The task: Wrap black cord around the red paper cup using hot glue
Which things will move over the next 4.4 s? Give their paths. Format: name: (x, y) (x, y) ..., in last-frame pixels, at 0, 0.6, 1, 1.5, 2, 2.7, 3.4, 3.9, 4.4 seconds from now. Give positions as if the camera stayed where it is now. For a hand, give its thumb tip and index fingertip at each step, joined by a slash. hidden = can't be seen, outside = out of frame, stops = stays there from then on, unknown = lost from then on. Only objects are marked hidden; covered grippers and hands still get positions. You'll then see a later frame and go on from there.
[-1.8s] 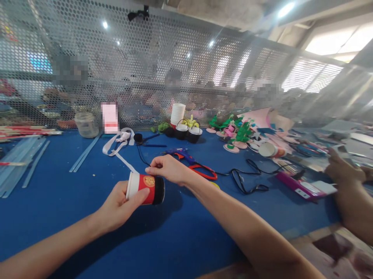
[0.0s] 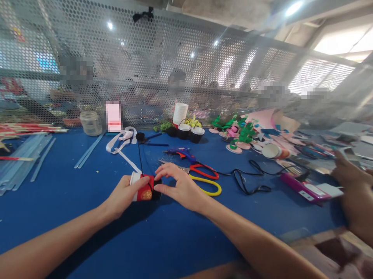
red paper cup: (145, 188) (139, 180) (141, 183) (144, 188) (143, 186) stops
blue hot glue gun: (184, 154) (184, 154) (184, 154) (181, 153) (180, 156) (177, 172) (176, 174) (176, 176) (175, 177)
thin black cord: (141, 164) (136, 158) stops
left hand: (151, 177)/(148, 189) (144, 169)/(141, 183) (146, 172)/(143, 184) (150, 180)/(145, 194) (149, 176)/(142, 189) (148, 177)/(146, 187) stops
right hand: (156, 185)/(157, 182) (166, 206)/(179, 210) (153, 186)/(164, 191) (182, 152)/(183, 150) (180, 165)/(182, 164) (176, 185)/(179, 189) (176, 187)/(179, 191) (177, 190)/(185, 197) (177, 189)/(186, 198)

